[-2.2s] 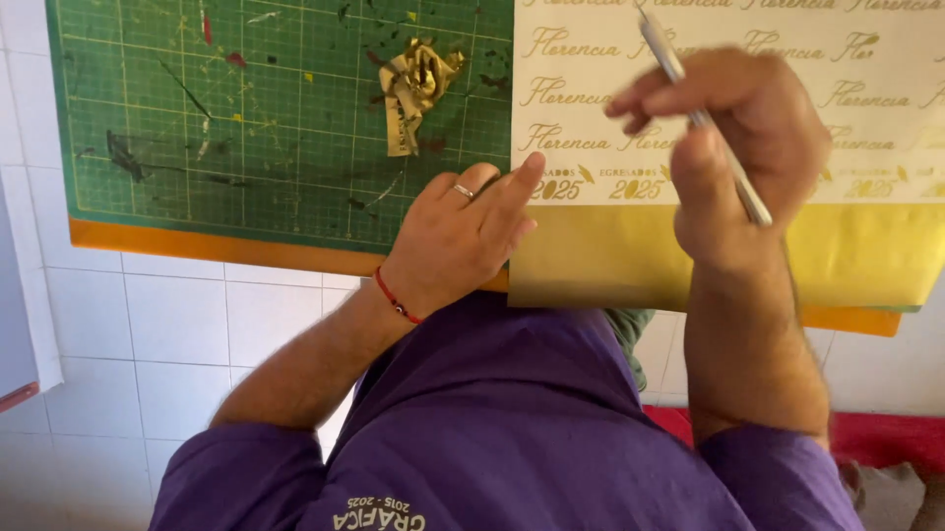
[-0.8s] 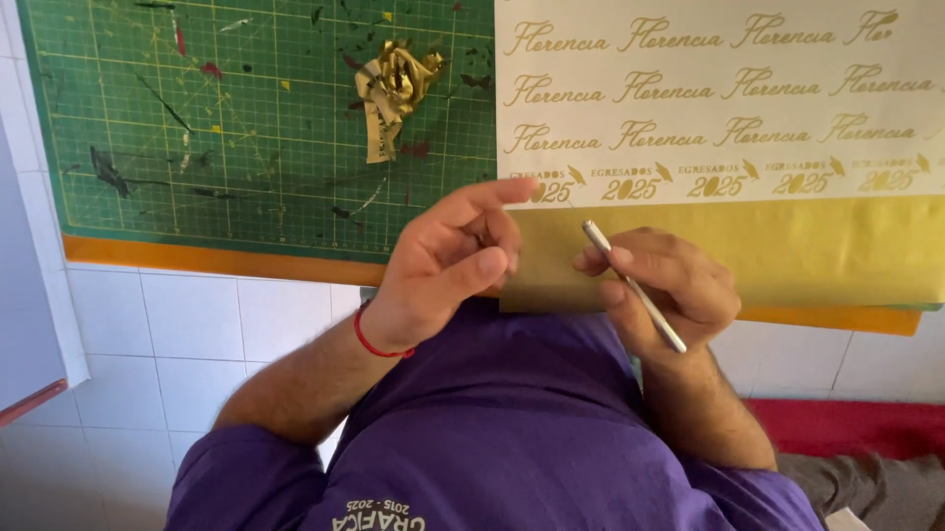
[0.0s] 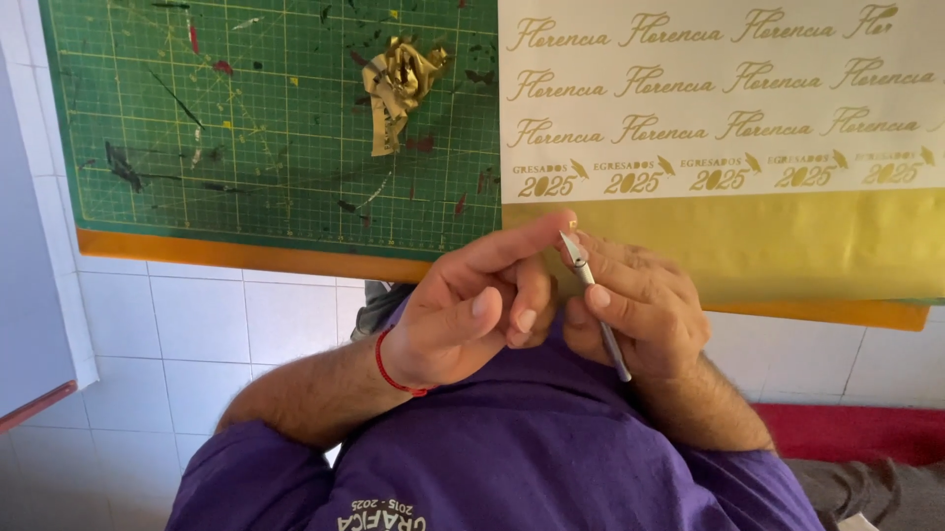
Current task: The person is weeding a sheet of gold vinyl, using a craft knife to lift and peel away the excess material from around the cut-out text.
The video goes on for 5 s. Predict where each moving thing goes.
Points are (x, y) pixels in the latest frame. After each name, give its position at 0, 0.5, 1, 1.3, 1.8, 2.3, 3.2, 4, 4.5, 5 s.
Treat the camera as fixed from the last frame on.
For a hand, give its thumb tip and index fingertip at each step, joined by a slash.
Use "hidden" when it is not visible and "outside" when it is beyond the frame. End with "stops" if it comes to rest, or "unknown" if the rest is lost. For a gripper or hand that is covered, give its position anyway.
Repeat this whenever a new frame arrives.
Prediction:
silver craft knife: (595, 304) (596, 303) (570, 317) (561, 311) (563, 318) (575, 333) (550, 224) (550, 219) (552, 223) (594, 233)
left hand: (495, 304)/(564, 220) (488, 303)/(557, 223) (517, 269)/(533, 254) (526, 264)/(529, 258) (528, 270)/(534, 259) (514, 284)/(524, 245) (522, 217)/(500, 123) (520, 210)/(500, 144) (518, 208)/(504, 157) (519, 212)/(508, 147)
right hand: (577, 307)/(593, 294) (578, 306)/(596, 296) (549, 329)/(564, 310) (546, 335)/(560, 318) (554, 336)/(561, 330) (545, 343)/(568, 335) (537, 219)/(547, 225) (539, 208)/(550, 220) (539, 209)/(550, 221) (580, 225)/(584, 212)

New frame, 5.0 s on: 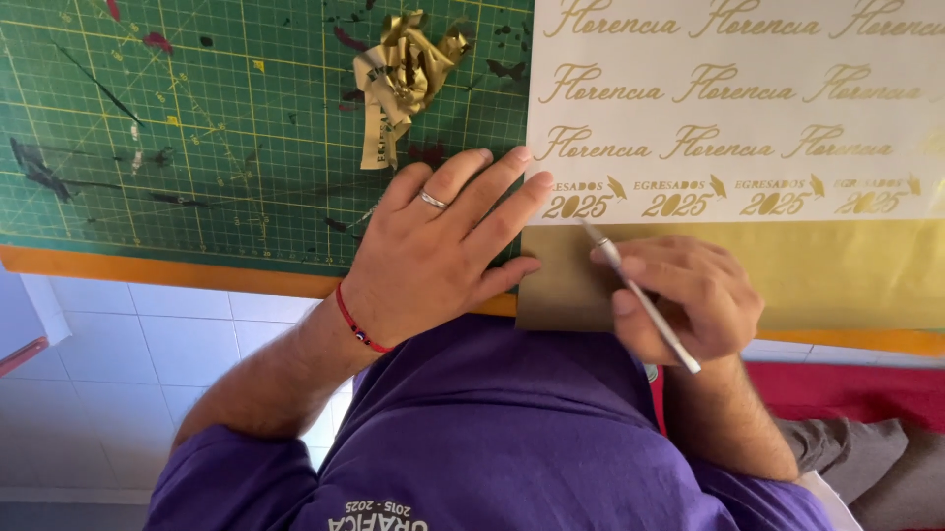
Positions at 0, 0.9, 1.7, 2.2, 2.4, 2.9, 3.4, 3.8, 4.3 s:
silver craft knife: (641, 296) (670, 198) (635, 227) (687, 188) (727, 196) (711, 204) (697, 216) (740, 182) (723, 206)
left hand: (548, 255)/(541, 178) (564, 267)/(546, 195) (561, 260)/(545, 193) (561, 263)/(544, 196) (562, 264)/(543, 196) (585, 263)/(570, 194) (580, 257)/(573, 193) (583, 256)/(573, 196) (579, 257)/(586, 195)
right hand: (624, 286)/(628, 267) (607, 191)/(609, 187) (575, 205)/(584, 200) (616, 180)/(621, 182) (644, 198)/(654, 192) (637, 188)/(643, 191) (623, 195)/(633, 196) (672, 172)/(670, 183) (649, 187)/(652, 192)

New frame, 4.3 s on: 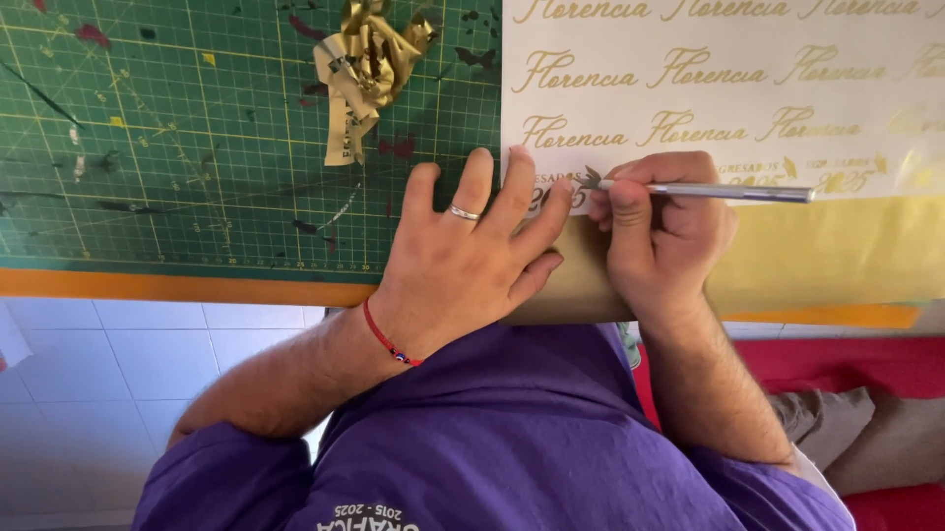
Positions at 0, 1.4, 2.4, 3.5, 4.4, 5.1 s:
silver craft knife: (700, 190) (705, 208) (810, 203) (770, 192) (725, 213) (850, 215)
gold vinyl sheet with lettering: (731, 145) (731, 145) (769, 147) (746, 139) (746, 139) (753, 143)
left hand: (559, 248)/(562, 184) (544, 267)/(534, 220) (624, 243)/(618, 180) (634, 242)/(619, 177) (600, 206)/(621, 173) (602, 209)/(635, 177)
right hand: (625, 174)/(628, 179) (628, 206)/(633, 202) (747, 190)/(732, 185) (706, 181)/(692, 177) (662, 186)/(664, 185) (775, 202)/(769, 197)

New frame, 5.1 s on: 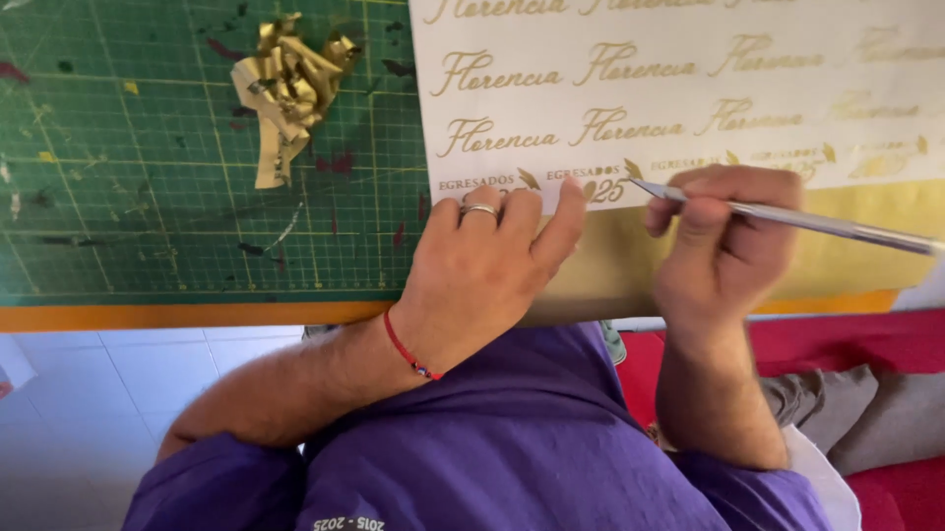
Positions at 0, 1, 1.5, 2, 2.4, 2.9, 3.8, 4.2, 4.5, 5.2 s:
silver craft knife: (783, 215) (705, 209) (751, 191) (724, 203) (812, 186) (831, 253) (710, 216) (718, 217) (801, 223) (760, 215)
left hand: (546, 217)/(575, 184) (565, 212)/(592, 182) (596, 218)/(596, 180) (559, 219)/(603, 181) (565, 211)/(602, 184) (536, 231)/(564, 196) (604, 217)/(605, 193) (591, 219)/(605, 191) (616, 243)/(600, 192) (619, 254)/(631, 193)
right hand: (707, 205)/(708, 198) (637, 184)/(638, 188) (683, 179)/(677, 180) (655, 176)/(650, 189) (758, 169)/(747, 179) (751, 236)/(744, 227) (650, 191)/(648, 194) (648, 190)/(651, 194) (728, 205)/(727, 198) (699, 190)/(693, 194)

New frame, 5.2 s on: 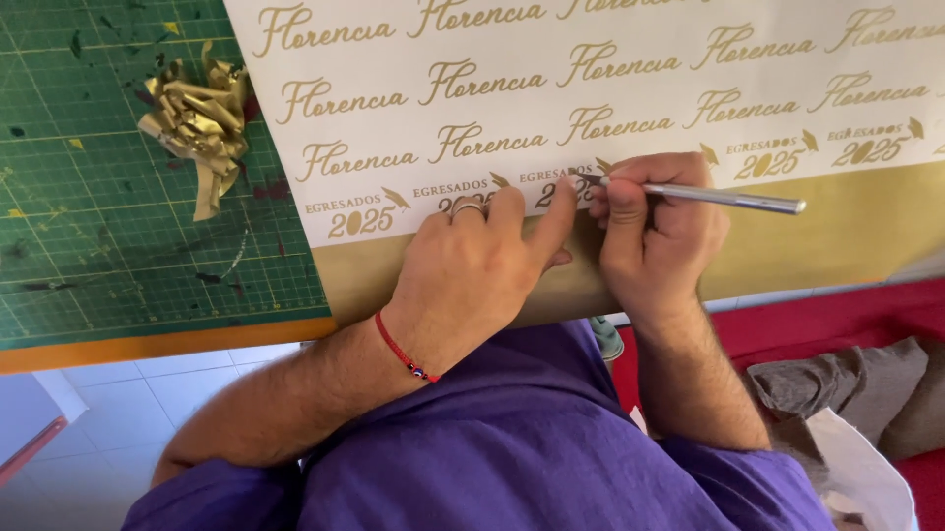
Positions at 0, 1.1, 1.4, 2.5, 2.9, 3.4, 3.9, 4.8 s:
silver craft knife: (691, 193) (832, 219) (785, 215) (651, 225) (580, 203) (574, 221) (654, 214) (614, 201)
gold vinyl sheet with lettering: (613, 142) (613, 142) (613, 142) (508, 135) stops
left hand: (567, 247)/(566, 185) (566, 261)/(559, 181) (244, 146)/(191, 60) (473, 247)/(465, 221) (491, 247)/(469, 213) (492, 246)/(469, 211) (500, 255)/(474, 209) (528, 266)/(498, 199)
right hand: (624, 175)/(627, 179) (785, 211)/(776, 200) (721, 200)/(717, 204) (576, 217)/(574, 209) (512, 198)/(528, 193) (506, 207)/(525, 204) (587, 211)/(582, 196) (546, 192)/(563, 194)

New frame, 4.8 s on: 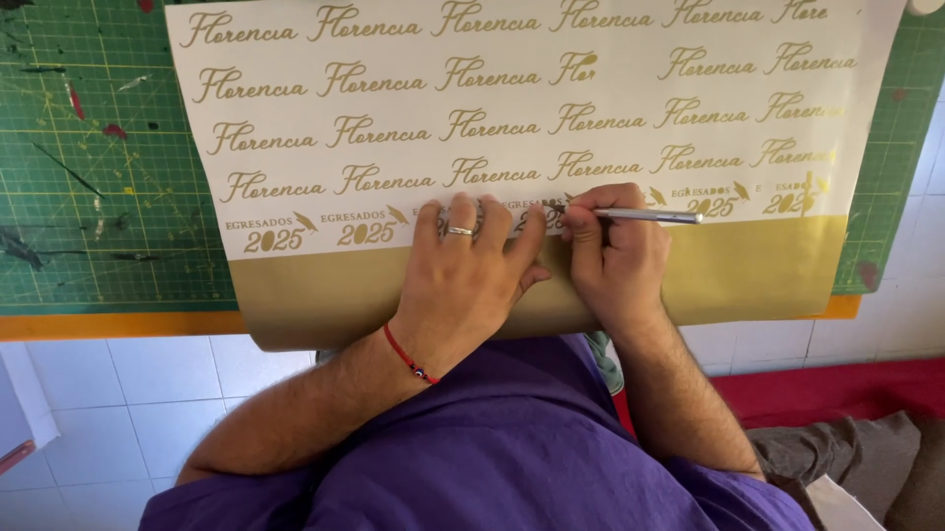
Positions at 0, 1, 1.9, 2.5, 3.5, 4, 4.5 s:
silver craft knife: (626, 214) (651, 200) (653, 195) (852, 222) (700, 200) (703, 203) (775, 200)
left hand: (554, 264)/(533, 207) (538, 258)/(535, 214) (535, 254)/(545, 216) (541, 293)/(551, 197) (636, 257)/(623, 199) (633, 259)/(623, 198) (631, 257)/(627, 192)
right hand: (571, 205)/(583, 210) (596, 198)/(602, 203) (600, 188)/(601, 199) (806, 210)/(781, 218) (654, 194)/(654, 200) (655, 196)/(653, 200) (717, 193)/(713, 197)

